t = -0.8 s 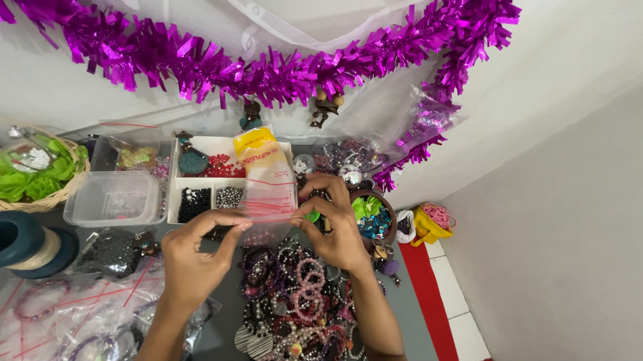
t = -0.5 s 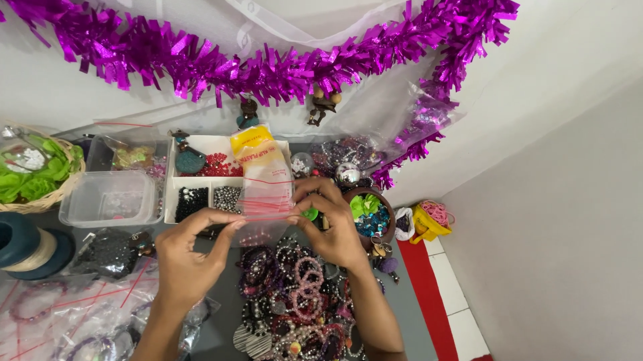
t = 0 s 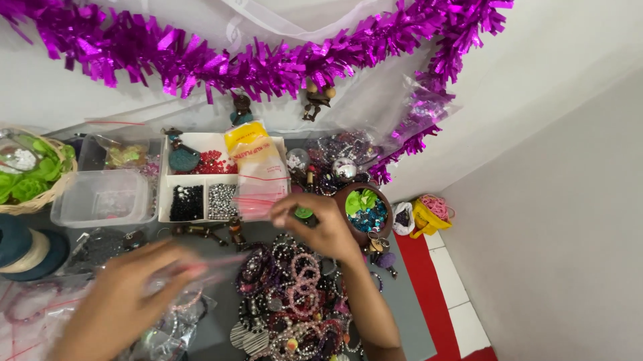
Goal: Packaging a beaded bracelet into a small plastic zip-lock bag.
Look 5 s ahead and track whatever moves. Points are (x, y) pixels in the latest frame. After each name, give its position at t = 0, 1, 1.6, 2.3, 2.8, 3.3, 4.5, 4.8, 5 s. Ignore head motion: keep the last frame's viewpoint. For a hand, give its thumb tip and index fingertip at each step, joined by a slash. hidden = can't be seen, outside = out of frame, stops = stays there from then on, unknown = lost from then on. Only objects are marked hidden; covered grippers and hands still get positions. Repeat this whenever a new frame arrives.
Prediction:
small zip-lock bag with pink bead bracelet: (204, 280) (165, 292) (160, 293) stops
small clear zip-lock bag with red stripe: hidden (261, 197) (263, 197) (260, 204) (255, 206) (260, 211) (241, 231) (213, 225) (214, 226)
left hand: (197, 277)/(203, 277) (121, 284)/(102, 279) (262, 231)/(256, 220) (243, 234)/(237, 231) (240, 228)/(237, 227) (271, 233)/(266, 234) (259, 248)/(249, 207) (246, 245)/(219, 199) (246, 247)/(218, 198)
right hand: (274, 223)/(270, 213) (273, 206)/(273, 205) (291, 199)/(294, 199) (274, 223)/(285, 230) (266, 223)/(258, 207) (275, 219)/(272, 205) (279, 231)/(268, 218) (283, 243)/(270, 242) (291, 230)/(286, 235)

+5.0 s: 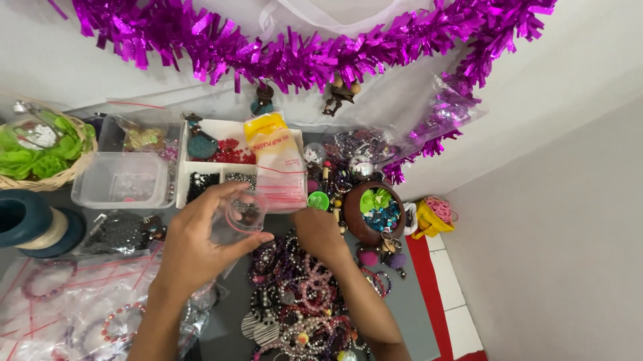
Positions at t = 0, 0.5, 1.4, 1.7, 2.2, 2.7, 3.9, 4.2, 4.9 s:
small clear zip-lock bag with red stripe: (239, 216) (241, 217) (278, 224) (284, 224) (283, 223) (280, 225) (286, 185) (290, 181) (285, 186)
black and white bead bracelet: hidden (299, 244) (308, 207) (305, 211) (290, 219) (283, 223) (272, 213) (280, 206) (280, 205)
left hand: (270, 239)/(245, 187) (270, 235)/(248, 185) (297, 252)/(277, 195) (302, 246)/(281, 195) (303, 247)/(281, 197) (298, 242)/(278, 196) (271, 218)/(267, 200) (271, 221)/(272, 199) (265, 220)/(269, 198)
right hand: (305, 224)/(299, 229) (310, 239)/(316, 237) (332, 209)/(330, 194) (319, 218)/(316, 204) (306, 214)/(310, 208) (285, 239)/(286, 234) (285, 211)/(291, 195) (298, 200)/(304, 186) (308, 197)/(303, 186)

